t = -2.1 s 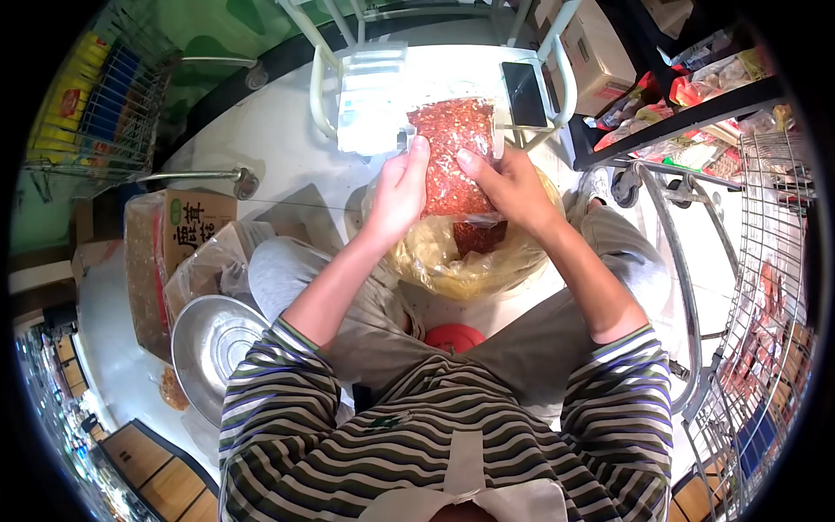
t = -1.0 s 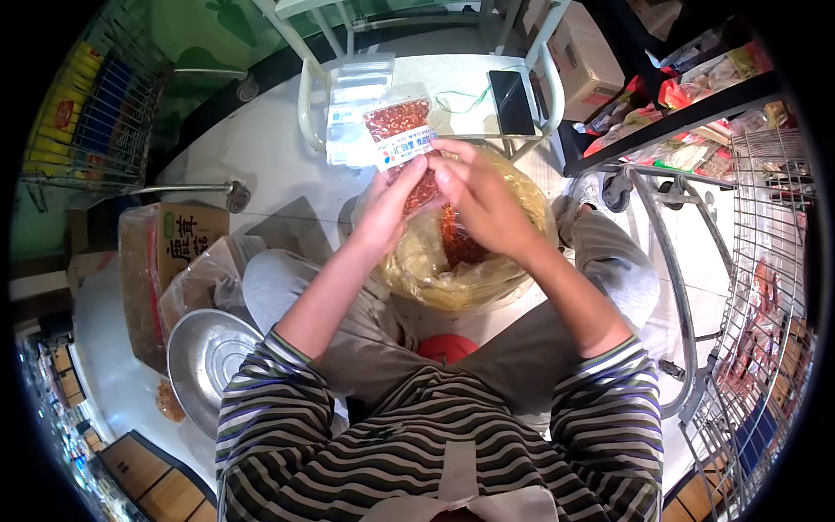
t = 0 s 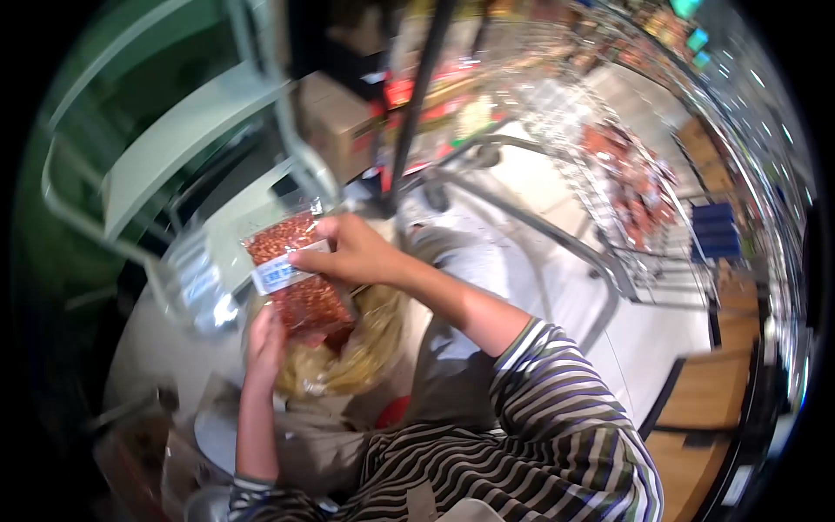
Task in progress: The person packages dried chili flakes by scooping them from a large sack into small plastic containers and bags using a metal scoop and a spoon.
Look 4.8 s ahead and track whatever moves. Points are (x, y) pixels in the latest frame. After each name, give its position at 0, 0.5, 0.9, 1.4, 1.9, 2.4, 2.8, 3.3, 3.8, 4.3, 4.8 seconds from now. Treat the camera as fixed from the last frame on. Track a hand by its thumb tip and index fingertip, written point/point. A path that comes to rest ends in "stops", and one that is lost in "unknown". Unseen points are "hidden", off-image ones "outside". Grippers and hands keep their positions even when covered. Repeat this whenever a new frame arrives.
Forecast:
filled clear pouch of chili flakes: (298, 277) (637, 157) (637, 157) hidden hidden hidden hidden hidden hidden hidden hidden
clear plastic pouch with white and blue label: hidden hidden hidden hidden hidden (207, 300) (177, 256) (233, 277) (289, 308) (281, 303) (266, 300)
left hand: (278, 316)/(291, 297) (322, 295)/(331, 282) (285, 290)/(311, 274) (305, 316)/(295, 284) (268, 330)/(266, 336) (249, 343)/(248, 339) (224, 327)/(222, 329) (210, 308)/(218, 313) (291, 300)/(290, 303) (286, 307)/(276, 317) (271, 314)/(263, 327)
right hand: (295, 262)/(302, 255) (698, 79)/(669, 61) (298, 302)/(283, 272) (278, 271)/(259, 291) (242, 296)/(231, 280) (211, 296)/(197, 279) (183, 257)/(191, 268) (245, 234)/(240, 254) (275, 298)/(289, 295) (287, 298)/(293, 292) (282, 297)/(284, 293)

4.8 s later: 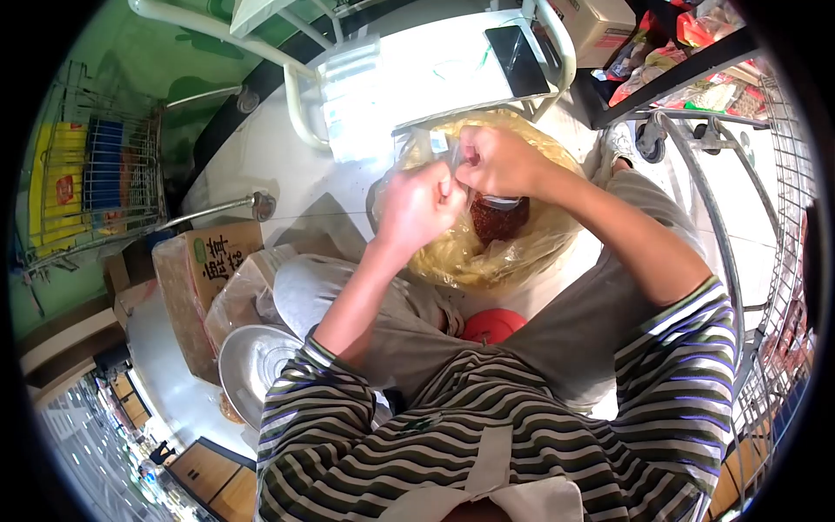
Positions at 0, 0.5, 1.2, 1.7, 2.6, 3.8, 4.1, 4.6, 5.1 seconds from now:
clear plastic pouch with white and blue label: (450, 163) (452, 162) (464, 180) (464, 182) (459, 184) (445, 225) (455, 152) (460, 142) (450, 128)
left hand: (449, 184)/(432, 196) (452, 185)/(438, 195) (488, 215)/(454, 121) (483, 215)/(454, 127) (479, 218)/(455, 135) (448, 179)/(442, 129) (457, 181)/(450, 140) (424, 166)/(431, 168) (397, 142)/(406, 142)
right hand: (473, 169)/(478, 165) (464, 178)/(453, 152) (467, 191)/(441, 175) (476, 200)/(456, 181) (472, 215)/(447, 192) (448, 184)/(450, 191) (462, 96)/(461, 102) (490, 112)/(483, 108) (497, 81)/(488, 98)

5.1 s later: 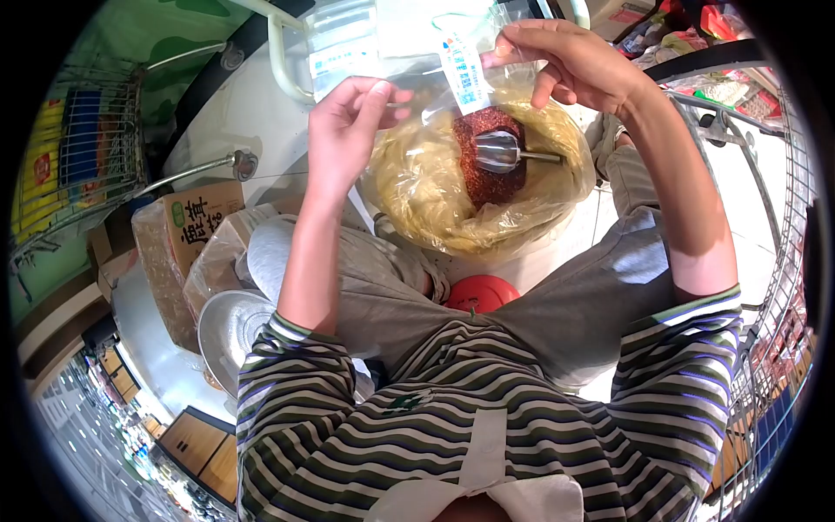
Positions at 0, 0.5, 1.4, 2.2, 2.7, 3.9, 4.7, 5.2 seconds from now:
clear plastic pouch with white and blue label: (450, 76) (420, 76) (414, 81) (424, 87) (414, 88) (426, 116) (426, 121) (429, 134)
left hand: (388, 89)/(399, 91) (345, 76)/(368, 103) (358, 82)/(375, 106) (341, 74)/(352, 100) (335, 73)/(351, 101) (456, 150)/(422, 66) (456, 159)/(426, 74) (457, 167)/(446, 89)
right hand: (509, 29)/(496, 48) (499, 35)/(465, 25) (479, 55)/(451, 58) (488, 38)/(449, 49) (480, 47)/(439, 46) (460, 150)/(448, 142) (455, 148)/(436, 134) (454, 153)/(442, 144)

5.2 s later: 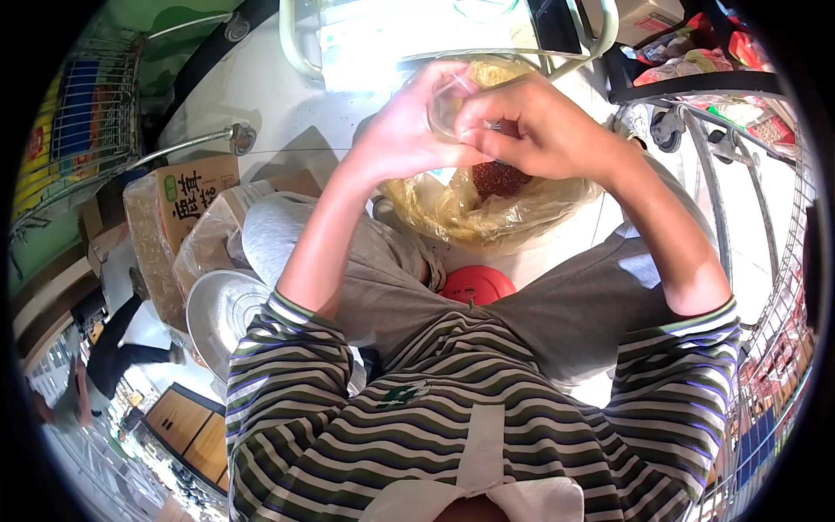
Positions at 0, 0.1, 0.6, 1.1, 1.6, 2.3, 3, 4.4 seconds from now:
clear plastic pouch with white and blue label: (450, 120) (450, 120) (474, 129) (470, 128) (461, 127) (406, 113) (388, 98) (398, 93)
metal scoop: (515, 151) (515, 151) (515, 151) (515, 151) (515, 151) (499, 148) (491, 108) hidden
left hand: (476, 158)/(470, 74) (479, 161)/(472, 76) (492, 169)/(480, 89) (486, 164)/(477, 88) (481, 165)/(468, 97) (427, 135)/(397, 80) (408, 127)/(368, 74) (423, 127)/(392, 75)
right hand: (478, 143)/(465, 132) (479, 142)/(468, 133) (479, 100)/(493, 81) (479, 94)/(492, 85) (476, 98)/(486, 96) (541, 156)/(544, 156) (524, 127)/(525, 115) (505, 162)/(511, 147)

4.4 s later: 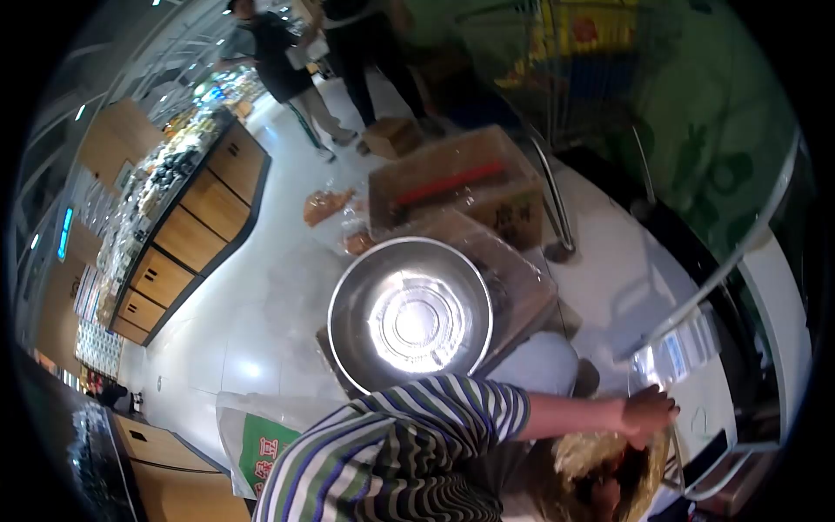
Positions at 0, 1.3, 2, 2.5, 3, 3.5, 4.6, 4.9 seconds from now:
clear plastic pouch with white and blue label: (656, 420) (651, 433) (645, 430) (637, 443) (636, 468) (635, 469) (651, 462) (652, 467)
metal scoop: hidden (625, 493) (621, 491) (632, 493) (636, 503) (642, 496) (674, 497) (674, 502)
left hand: (638, 443)/(666, 412) (640, 438)/(666, 423) (629, 439)/(665, 420) (618, 448)/(657, 431) (619, 476)/(660, 455) (618, 478)/(656, 453) (634, 478)/(676, 443) (632, 488)/(676, 451)
right hand: (594, 481)/(604, 479) outside/(623, 520) (617, 520)/outside outside outside outside outside outside

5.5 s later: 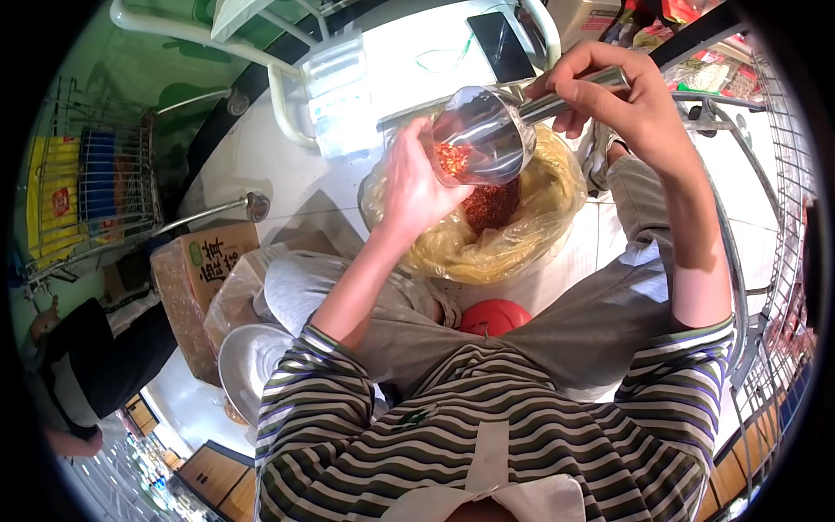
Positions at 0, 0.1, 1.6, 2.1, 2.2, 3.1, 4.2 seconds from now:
clear plastic pouch with white and blue label: (441, 157) (440, 158) (378, 145) (369, 162) (357, 163) (335, 167) (351, 165)
metal scoop: (487, 134) (484, 134) (487, 156) (463, 145) (468, 146) (478, 200) (491, 191)
left hand: (472, 182)/(420, 122) (475, 181)/(420, 121) (420, 147)/(349, 111) (390, 149)/(337, 121) (373, 155)/(327, 122) (357, 160)/(309, 127) (373, 159)/(321, 123)
right hand: (562, 87)/(555, 90) (558, 79)/(550, 85) (490, 167)/(497, 159) (483, 161)/(485, 160) (486, 158)/(490, 160) (501, 205)/(500, 199) (525, 195)/(525, 177)

